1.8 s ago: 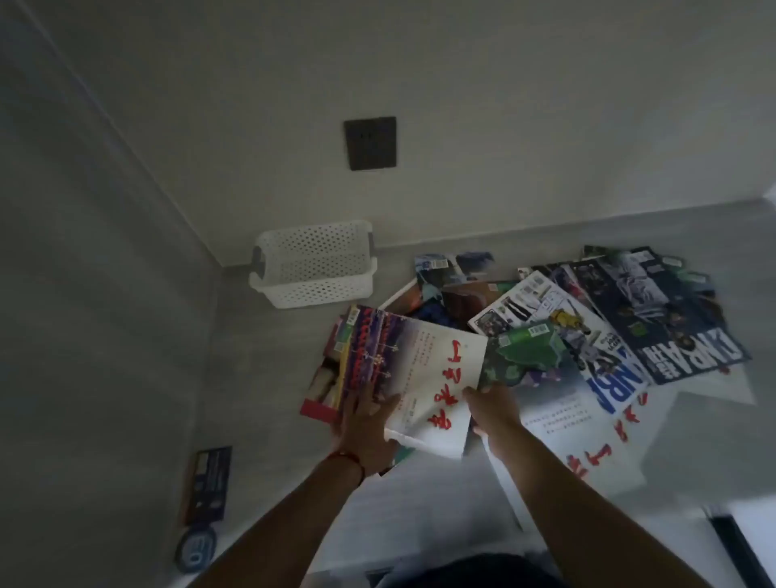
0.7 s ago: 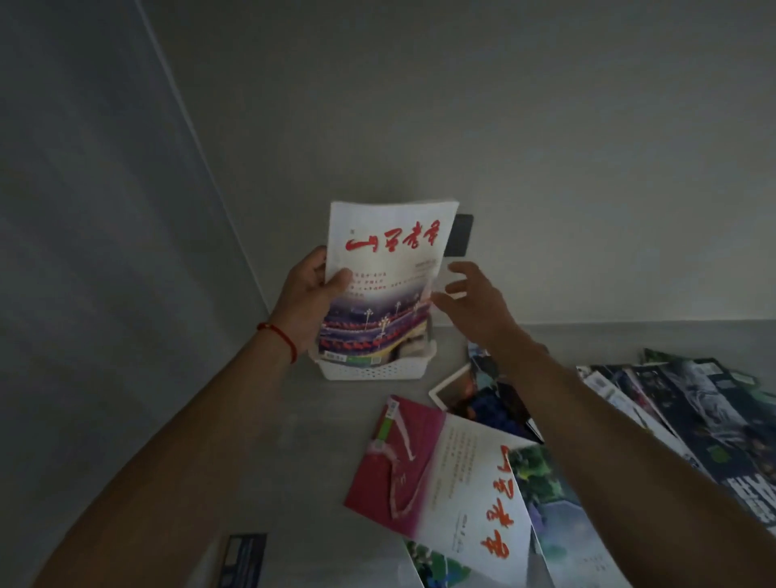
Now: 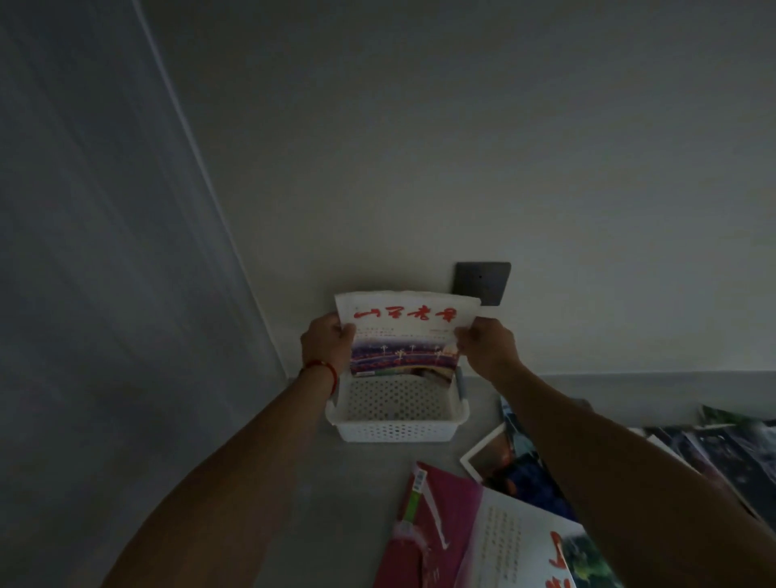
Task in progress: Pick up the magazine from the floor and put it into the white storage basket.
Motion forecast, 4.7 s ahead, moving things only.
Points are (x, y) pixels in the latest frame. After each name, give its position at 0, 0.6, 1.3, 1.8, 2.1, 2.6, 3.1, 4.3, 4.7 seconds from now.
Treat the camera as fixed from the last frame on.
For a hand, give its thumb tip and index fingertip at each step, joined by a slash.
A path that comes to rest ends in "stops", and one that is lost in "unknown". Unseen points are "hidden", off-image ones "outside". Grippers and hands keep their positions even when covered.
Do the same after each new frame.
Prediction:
white magazine with pink cover: (475, 539) (475, 539) outside (423, 530) (423, 469) (397, 321) (397, 342) (392, 333) (392, 333)
white magazine with green landscape cover: (589, 567) (589, 567) (589, 567) (589, 567) (589, 567) (589, 567) (589, 567) (589, 567) outside
left hand: (350, 325)/(348, 322) (345, 324)/(343, 327) (452, 538)/(460, 498) (383, 470)/(392, 464) (360, 447)/(373, 440) (335, 348)/(338, 352) (345, 349)/(347, 357) (405, 439)/(415, 410) (532, 583)/(544, 568)
right hand: (461, 328)/(458, 333) (451, 342)/(457, 322) (485, 564)/(483, 494) (538, 489)/(549, 458) (493, 468)/(492, 455) (463, 307)/(458, 315) (455, 335)/(451, 346) (583, 509)/(584, 484) outside/(684, 587)

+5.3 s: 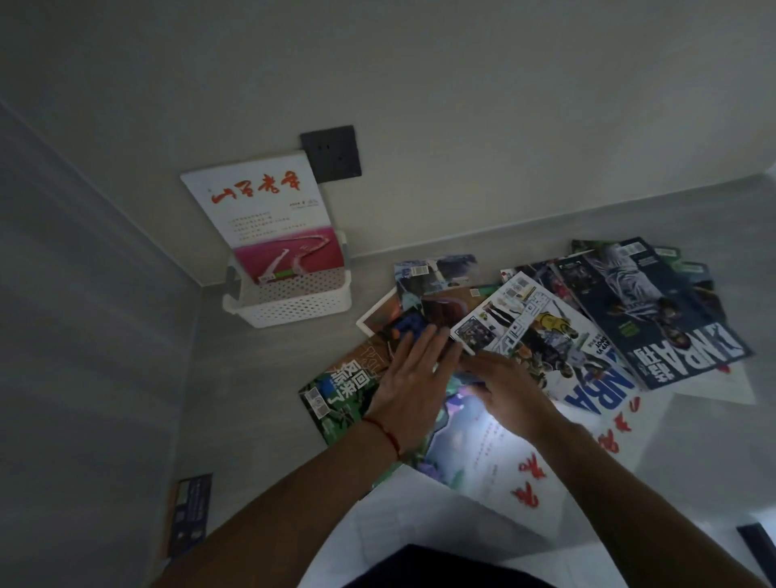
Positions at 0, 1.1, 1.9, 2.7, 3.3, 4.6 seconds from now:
white magazine with green landscape cover: (485, 451) (225, 217) (262, 227) (265, 221) stops
NBA magazine with dark green court cover: (364, 394) (364, 394) (364, 394) (381, 403) (348, 361) (262, 219)
left hand: (433, 389)/(449, 344) (189, 254)/(188, 270) (238, 247)/(240, 251) (343, 396)/(337, 367) (286, 367)/(288, 375) (225, 246)/(229, 252)
right hand: (468, 383)/(459, 376) (301, 196)/(304, 211) (320, 231)/(324, 211) (420, 372)/(447, 344) (416, 347)/(408, 363) (321, 216)/(318, 219)

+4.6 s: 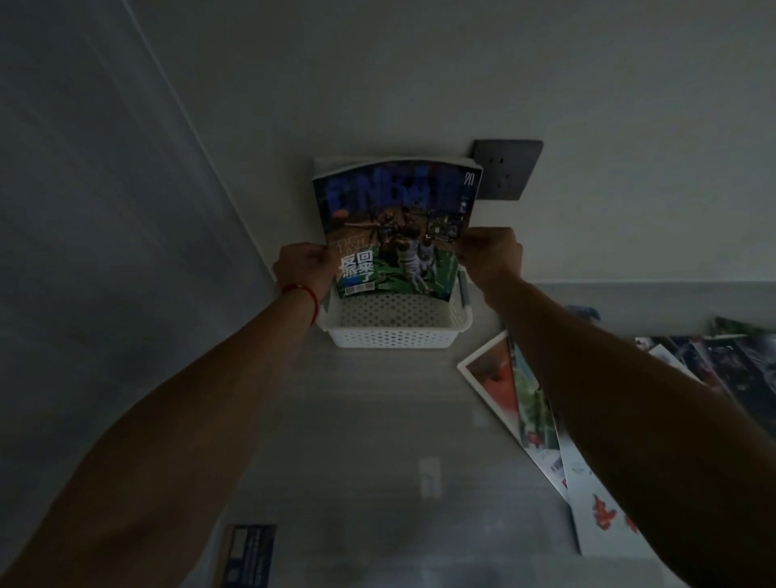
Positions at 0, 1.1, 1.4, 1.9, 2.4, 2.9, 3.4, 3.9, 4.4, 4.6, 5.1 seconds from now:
white NBA magazine with several players: (667, 361) (691, 470) (624, 542) (611, 535) (462, 313) (399, 229) (396, 238) stops
white NBA magazine with large 3: (697, 360) (697, 360) (697, 360) (697, 360) (697, 360) (697, 360) (697, 360) (697, 360) (704, 416) (700, 421) (635, 542)
left hand: (333, 249)/(332, 256) (552, 480)/(568, 453) (556, 483)/(528, 423) (539, 467)/(545, 458) (364, 295)/(356, 291) (330, 228)/(331, 251) (351, 257)/(344, 240) (376, 341)/(375, 306) (591, 496)/(609, 448) (617, 499)/(636, 450) (615, 476)/(608, 421)
right hand: (461, 239)/(453, 240) (607, 487)/(637, 433) (603, 531)/(595, 522) (644, 517)/(681, 470) (534, 306)/(521, 314) (469, 228)/(458, 231) (463, 248)/(455, 249) (531, 361)/(523, 333) (695, 477)/(724, 440) (702, 500)/(709, 457) outside/(704, 554)

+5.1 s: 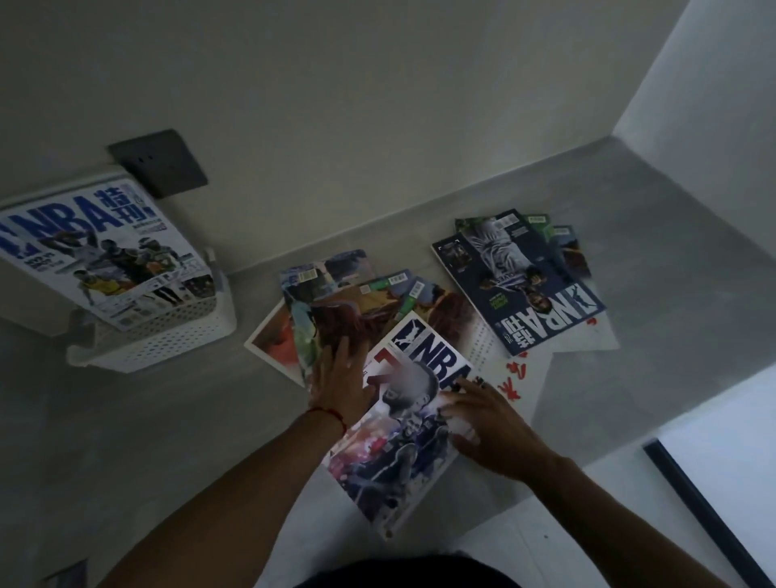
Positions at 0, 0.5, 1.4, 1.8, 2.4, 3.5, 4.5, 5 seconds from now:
white NBA magazine with large 3: (398, 424) (386, 430) (72, 290) (89, 256) (105, 259) stops
navy NBA magazine with Wolves player: (518, 281) (518, 281) (518, 281) (518, 281) (518, 281) (447, 322) (397, 406) (168, 291)
left hand: (372, 381)/(363, 340) (343, 389)/(347, 378) outside (9, 294)/(7, 293) (61, 314)/(59, 300) (365, 364)/(382, 345) (339, 388)/(337, 368) (49, 299)/(67, 309)
right hand: (448, 435)/(436, 410) (438, 424)/(439, 383) (146, 269)/(160, 282) (151, 238)/(161, 245) (227, 280)/(223, 261) (459, 386)/(445, 346) (451, 388)/(446, 382) (237, 272)/(226, 278)

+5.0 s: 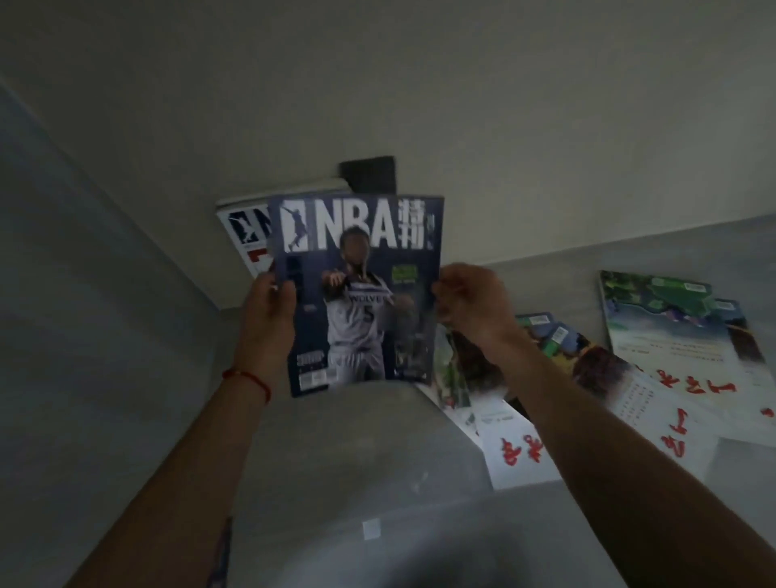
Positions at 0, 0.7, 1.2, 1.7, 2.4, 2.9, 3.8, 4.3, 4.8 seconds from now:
navy NBA magazine with Wolves player: (360, 291) (296, 268) (302, 255) (302, 255) (302, 255) (302, 255) hidden hidden hidden
white magazine with brown landscape cover: (618, 394) (618, 394) (618, 394) (609, 412) (531, 435) (537, 434) (286, 244) (295, 252) (298, 257)
left hand: (291, 281)/(301, 292) (245, 274)/(248, 271) (263, 306)/(263, 300) (456, 437)/(467, 404) (486, 430)/(476, 394) (477, 406)/(481, 396) (218, 258)/(218, 265) (245, 276)/(249, 281) (259, 284)/(247, 272)
right hand: (437, 287)/(428, 290) (365, 260)/(354, 256) (372, 306)/(379, 279) (525, 426)/(566, 382) (563, 475)/(560, 446) (584, 430)/(607, 408) (360, 229)/(368, 245) (357, 247)/(356, 248) (340, 266)/(340, 249)

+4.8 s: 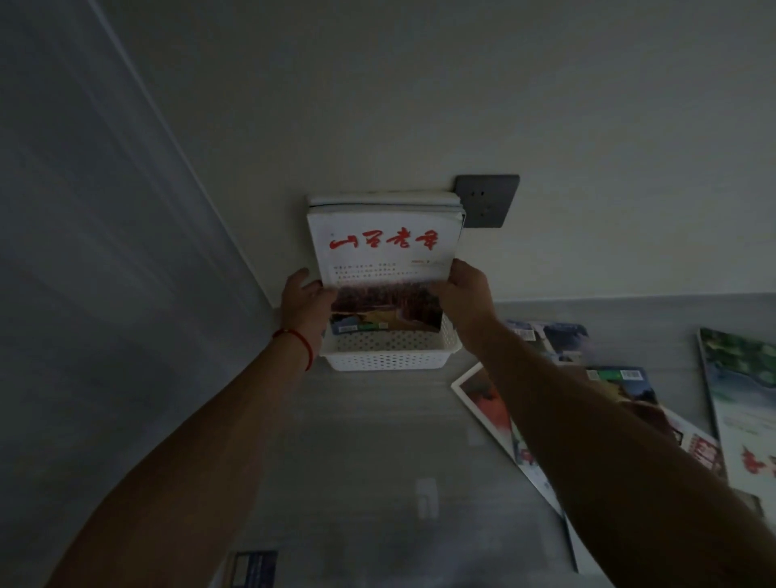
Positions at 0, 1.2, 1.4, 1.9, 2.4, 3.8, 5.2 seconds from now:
white magazine with brown landscape cover: (624, 394) (548, 507) (551, 511) (525, 481) (400, 281) (354, 267) (354, 267)
white magazine with green landscape cover: (746, 406) (746, 406) (746, 406) (746, 406) (746, 406) (746, 406) (684, 490)
left hand: (333, 295)/(320, 278) (511, 517)/(492, 457) (510, 496)/(489, 438) (461, 464)/(472, 457) (339, 314)/(332, 337) (607, 487)/(618, 445) (708, 491)/(716, 466)
right hand: (429, 290)/(428, 268) (635, 568)/(608, 535) (620, 577)/(606, 540) (616, 517)/(628, 496) (498, 315)/(493, 327) (718, 445)/(736, 428) outside

